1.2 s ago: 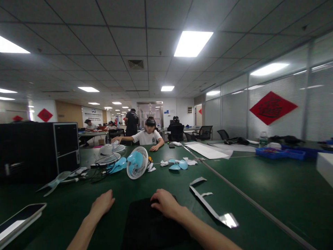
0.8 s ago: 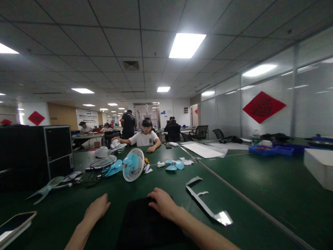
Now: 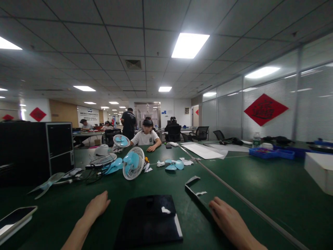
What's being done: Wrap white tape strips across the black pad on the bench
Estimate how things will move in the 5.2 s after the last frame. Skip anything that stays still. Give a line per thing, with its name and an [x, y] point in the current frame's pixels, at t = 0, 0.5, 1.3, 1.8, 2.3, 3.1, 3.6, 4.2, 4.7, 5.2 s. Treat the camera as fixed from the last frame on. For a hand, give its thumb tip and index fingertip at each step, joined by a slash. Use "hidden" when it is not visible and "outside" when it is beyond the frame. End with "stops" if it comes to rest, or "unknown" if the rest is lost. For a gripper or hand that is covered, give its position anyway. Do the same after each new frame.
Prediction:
white E-shaped tape strips: [200, 200] [156, 191] [149, 222] [148, 224] [148, 224] [147, 225] [148, 224] stops
left hand: [108, 200]/[107, 200] [123, 182]/[125, 187] [133, 221]/[132, 222] [131, 222]/[133, 223] [135, 222]/[143, 225] [140, 227]/[145, 226] [137, 229]/[141, 225] [129, 229]/[131, 205] [130, 228]/[131, 211] [117, 203]/[118, 202]
right hand: [212, 209]/[209, 212] [185, 192]/[183, 194] [176, 219]/[172, 219] [174, 219]/[171, 219] [176, 220]/[172, 218] outside/[148, 242] [162, 227]/[159, 227] [174, 220]/[170, 205] [174, 217]/[169, 205] [165, 206]/[160, 199]

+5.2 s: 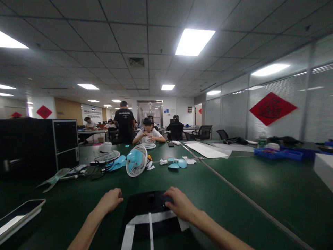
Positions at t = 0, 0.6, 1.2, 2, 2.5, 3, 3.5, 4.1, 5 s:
black pad: [151, 217] [151, 217] [174, 198] [234, 200] stops
white E-shaped tape strips: [150, 218] [150, 218] [169, 189] [224, 194] [226, 193] [224, 192] [214, 174] [205, 193] [202, 200]
left hand: [121, 199]/[121, 198] [110, 193]/[109, 197] stops
right hand: [167, 203]/[163, 197] [152, 200]/[150, 196] [177, 182]/[175, 181] [241, 191]/[241, 194] [241, 195]/[249, 205] [246, 207]/[247, 203] [228, 181]/[224, 175] [224, 203]/[220, 202] [241, 189]/[243, 192]

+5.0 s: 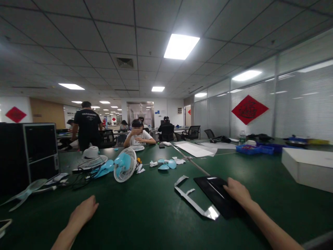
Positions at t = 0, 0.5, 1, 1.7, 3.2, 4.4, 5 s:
black pad: [220, 194] [216, 179] [155, 214] [140, 224] stops
white E-shaped tape strips: [190, 200] [190, 200] [190, 200] [190, 200] [185, 179] [139, 202] [136, 221]
left hand: [96, 203]/[94, 208] [97, 203]/[96, 207] [96, 203]/[95, 207] [97, 203]/[95, 207] [110, 196]/[110, 195] [117, 201]/[118, 215] [120, 229]/[117, 229]
right hand: [226, 185]/[227, 187] [225, 169]/[226, 170] [156, 194]/[154, 191] [140, 205]/[138, 200] [206, 191]/[202, 189] [164, 203]/[161, 202] [162, 217]/[158, 216]

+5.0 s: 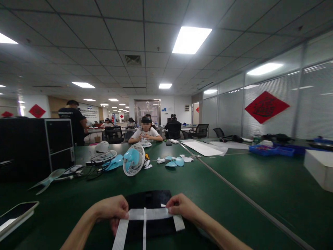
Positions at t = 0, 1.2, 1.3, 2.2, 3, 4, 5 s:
left hand: [130, 219]/[127, 219] [135, 221]/[140, 222] [137, 220]/[140, 221] [136, 220]/[139, 220] [134, 220]/[136, 220] [128, 219]/[123, 216] [125, 211]/[123, 212]
right hand: [170, 212]/[166, 211] [165, 215]/[158, 218] [158, 220]/[152, 224] outside/[142, 240] [168, 215]/[166, 217] [170, 216]/[167, 216] [149, 199]/[147, 195]

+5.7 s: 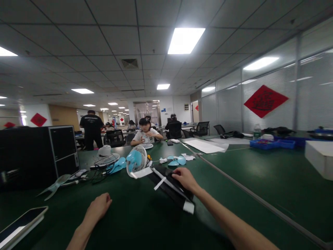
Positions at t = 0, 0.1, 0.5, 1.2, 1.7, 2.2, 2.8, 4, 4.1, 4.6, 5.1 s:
black pad: [172, 187] [190, 180] [224, 184] [234, 189] [237, 188] [237, 188] [237, 188] [233, 188] [232, 189] [210, 181] [158, 211]
white E-shaped tape strips: [164, 179] [181, 173] [218, 175] [224, 182] [224, 181] [223, 180] [210, 176] [204, 196] stops
left hand: [110, 200]/[110, 203] [108, 201]/[108, 204] [110, 201]/[109, 204] [112, 204]/[109, 199] [113, 204]/[110, 198] [113, 203]/[110, 198] [113, 203]/[110, 198] [113, 204]/[111, 198] [112, 204]/[110, 198] [111, 204]/[112, 198] [130, 194]/[129, 191]
right hand: [174, 175]/[173, 176] [191, 170]/[190, 171] [232, 175]/[233, 177] [236, 178]/[240, 182] [234, 192]/[241, 192] [235, 187]/[238, 188] [223, 188]/[217, 185] [241, 180]/[244, 184] [241, 179]/[244, 184] [214, 166]/[214, 166] [158, 194]/[157, 192]

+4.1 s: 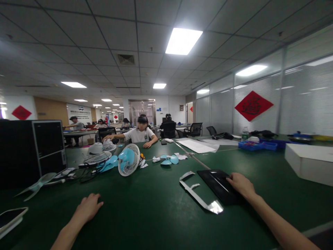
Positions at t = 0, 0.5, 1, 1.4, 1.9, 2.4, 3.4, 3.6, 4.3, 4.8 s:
black pad: [220, 187] [200, 180] [148, 210] [144, 216] [145, 215] [146, 213] stops
white E-shaped tape strips: [194, 194] [194, 194] [194, 194] [194, 194] [194, 194] [194, 194] [147, 217] stops
left hand: [101, 204]/[100, 197] [100, 203]/[101, 197] [120, 193]/[120, 190] [130, 209]/[128, 192] [131, 211]/[130, 195] [131, 210]/[130, 194] [130, 209]/[129, 194] [128, 196]/[128, 199] [131, 220]/[124, 224] [130, 220]/[125, 223]
right hand: [228, 178]/[231, 182] [205, 165]/[205, 165] [149, 192]/[148, 190] [147, 197]/[147, 195] [159, 192]/[159, 186] [203, 206]/[203, 197] [169, 203]/[167, 202] [168, 206]/[165, 205] [169, 209]/[166, 209] [169, 210]/[166, 208]

